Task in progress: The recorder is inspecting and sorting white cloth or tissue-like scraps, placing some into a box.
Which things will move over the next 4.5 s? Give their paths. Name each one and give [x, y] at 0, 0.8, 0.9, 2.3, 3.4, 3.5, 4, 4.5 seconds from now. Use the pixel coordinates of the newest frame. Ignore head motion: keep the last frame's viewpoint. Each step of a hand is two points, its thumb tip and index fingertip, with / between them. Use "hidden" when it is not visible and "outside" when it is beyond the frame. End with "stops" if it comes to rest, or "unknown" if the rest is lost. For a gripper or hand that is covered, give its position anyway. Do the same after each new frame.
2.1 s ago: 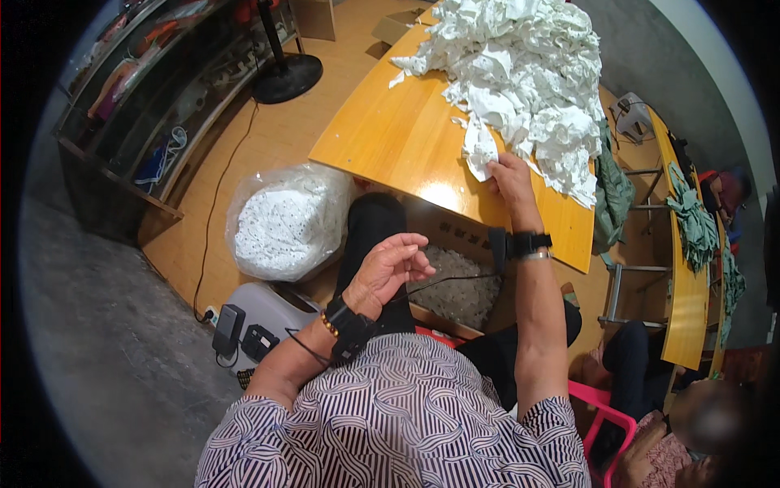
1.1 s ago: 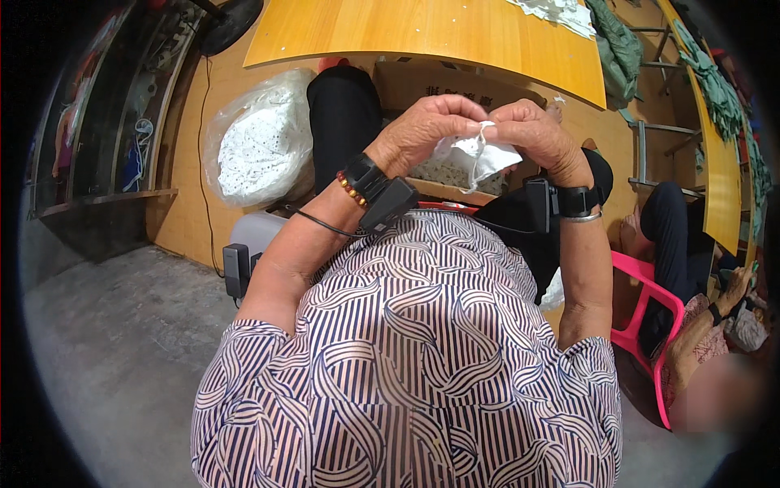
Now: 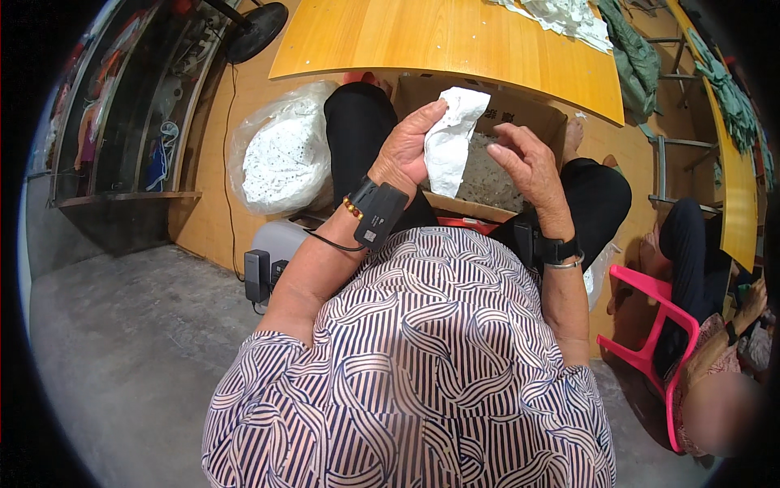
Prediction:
left hand: [441, 103]/[460, 98] [436, 102]/[463, 112] [438, 102]/[466, 113] [289, 127]/[293, 122] [408, 104]/[423, 97] [410, 102]/[427, 95] [417, 86]/[435, 82] [436, 104]/[452, 100]
right hand: [496, 149]/[506, 138] [492, 128]/[482, 121] [492, 125]/[481, 122] [511, 107]/[506, 107] [470, 19]/[479, 23] [477, 29]/[479, 31] [569, 28]/[575, 29] [556, 32]/[569, 46]

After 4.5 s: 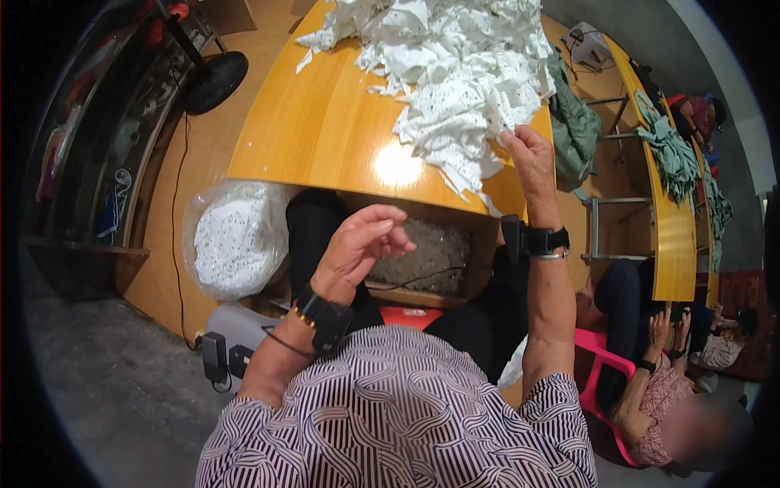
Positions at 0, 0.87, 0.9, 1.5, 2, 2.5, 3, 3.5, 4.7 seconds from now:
white speckled cloth scrap: hidden [406, 178] [403, 175] [356, 183] [378, 196] [387, 215] [385, 224] [384, 239] [409, 240]
left hand: [386, 223]/[400, 218] [385, 170]/[394, 162] [377, 167]/[386, 159] [329, 172]/[342, 159] [358, 171]/[375, 168] [371, 190]/[388, 184] [374, 199]/[389, 194] [379, 210]/[395, 206] [384, 226]/[392, 223]
right hand: [505, 138]/[515, 149] [459, 207]/[461, 192] [459, 202]/[463, 187] [469, 175]/[476, 161] [408, 224]/[410, 216] [413, 236]/[412, 216] [417, 236]/[422, 227] [433, 245]/[442, 225] [430, 229]/[427, 233]

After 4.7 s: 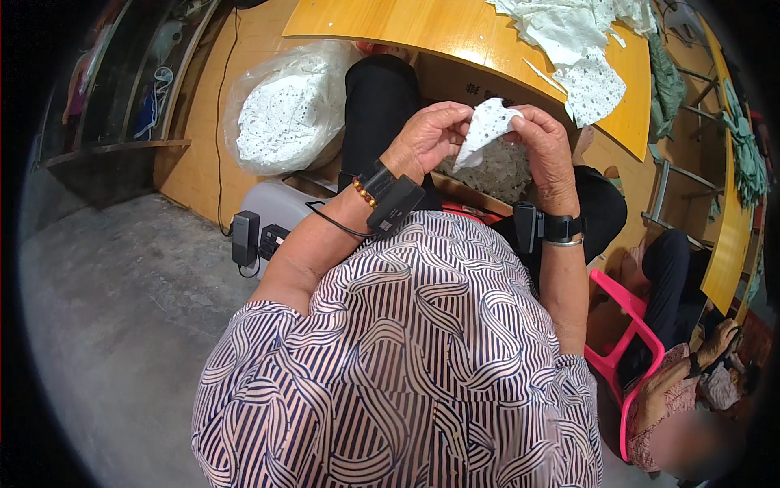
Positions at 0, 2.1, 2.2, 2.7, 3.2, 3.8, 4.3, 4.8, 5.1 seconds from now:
white speckled cloth scrap: [485, 128] [287, 92] [288, 97] hidden hidden hidden hidden hidden hidden
white speckled cloth scrap: [592, 90] [592, 90] [595, 89] [591, 86] [537, 127] [513, 138] [487, 125] [348, 86] [292, 97]
left hand: [460, 106]/[470, 105] [272, 102]/[278, 101] [280, 117]/[280, 116] [402, 70]/[424, 63] [522, 93]/[548, 114] [477, 117]/[490, 123] [471, 111]/[482, 99] [332, 85]/[327, 72] [289, 123]/[292, 121]
right hand: [514, 119]/[509, 123] [540, 130]/[540, 123] [574, 121]/[578, 114] [604, 116]/[605, 105] [547, 142]/[550, 132] [530, 108]/[515, 100] [520, 107]/[506, 97] [523, 117]/[514, 112] [571, 73]/[576, 66]

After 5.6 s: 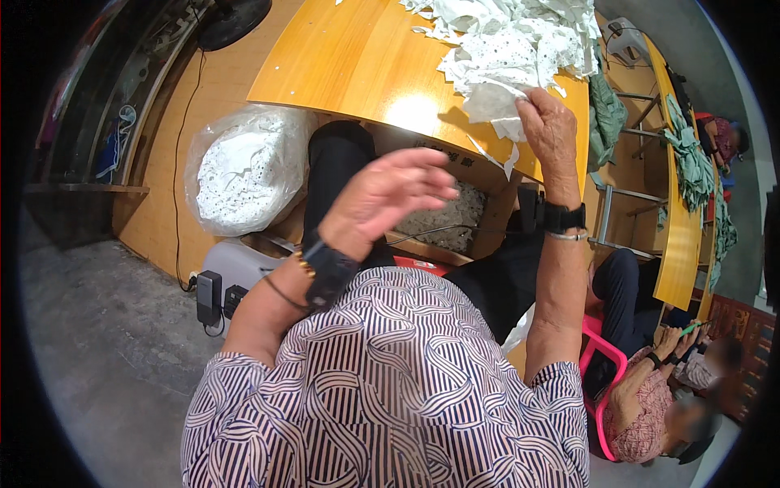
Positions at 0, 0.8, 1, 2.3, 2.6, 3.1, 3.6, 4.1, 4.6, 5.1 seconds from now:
white speckled cloth scrap: [495, 104] [423, 186] [429, 202] [396, 166] [407, 169] [403, 168] [411, 188] [257, 146] [246, 162] hidden
left hand: [416, 167]/[439, 157] [436, 176]/[445, 156] [441, 202]/[458, 185] [365, 123]/[390, 119] [372, 124]/[397, 121] [372, 129]/[395, 121] [401, 168]/[411, 152] [236, 150]/[240, 141] [329, 151]/[343, 138] [472, 139]/[490, 142]
right hand: [523, 103]/[525, 100] [470, 178]/[471, 181] [473, 166]/[456, 161] [447, 194]/[440, 188] [428, 199]/[416, 192] [431, 209]/[430, 184] [442, 177]/[439, 166] [505, 160]/[506, 152] [531, 132]/[529, 130] [527, 141]/[525, 141]

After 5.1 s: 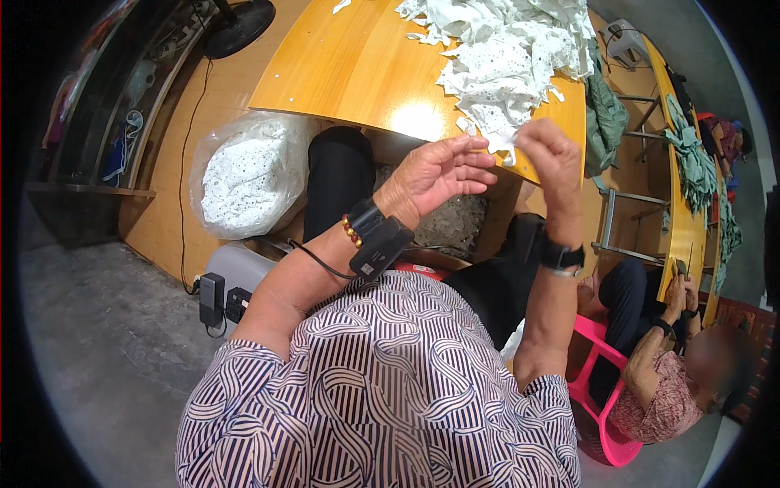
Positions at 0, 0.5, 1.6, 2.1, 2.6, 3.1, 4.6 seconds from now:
small white cloth strip: [508, 156] [441, 202] hidden hidden hidden hidden hidden
white speckled cloth scrap: [495, 115] [501, 119] [523, 89] [471, 133] [456, 150] [466, 145] [400, 202]
left hand: [466, 141]/[486, 143] [434, 160]/[445, 157] [481, 111]/[489, 108] [448, 91]/[479, 103] [409, 103]/[434, 108] [434, 199]/[433, 178] [399, 188]/[421, 180]
right hand: [521, 141]/[520, 141] [504, 149]/[506, 140] [550, 65]/[546, 63] [486, 134]/[483, 126] [476, 146]/[475, 139] [492, 138]/[487, 132] [458, 198]/[455, 205]

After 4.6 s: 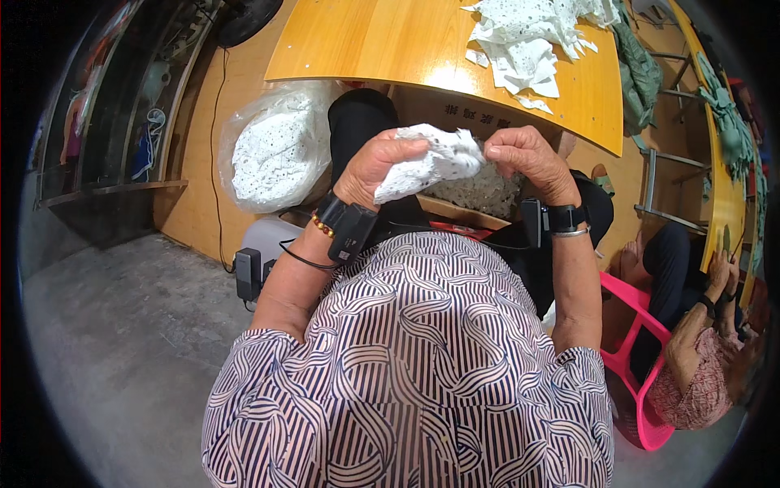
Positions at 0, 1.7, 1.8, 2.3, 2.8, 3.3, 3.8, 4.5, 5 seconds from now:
white speckled cloth scrap: [429, 160] [492, 164] [480, 164] [446, 171] [336, 126] [266, 143] hidden hidden hidden
white speckled cloth scrap: hidden hidden hidden [521, 70] [521, 70] [517, 67] [504, 86] [487, 106] [440, 119]
left hand: [425, 144]/[448, 136] [418, 138]/[424, 123] [456, 158]/[464, 119] [453, 156]/[466, 144] [307, 109]/[325, 96] [289, 151]/[298, 148] [458, 102]/[475, 106] [485, 115]/[487, 116] [435, 106]/[452, 110]
right hand: [490, 153]/[489, 161] [497, 148]/[479, 128] [477, 150]/[460, 138] [483, 140]/[467, 129] [486, 145]/[474, 133] [542, 76]/[535, 67] [517, 135]/[518, 127] [519, 100]/[506, 84] [500, 124]/[504, 109]

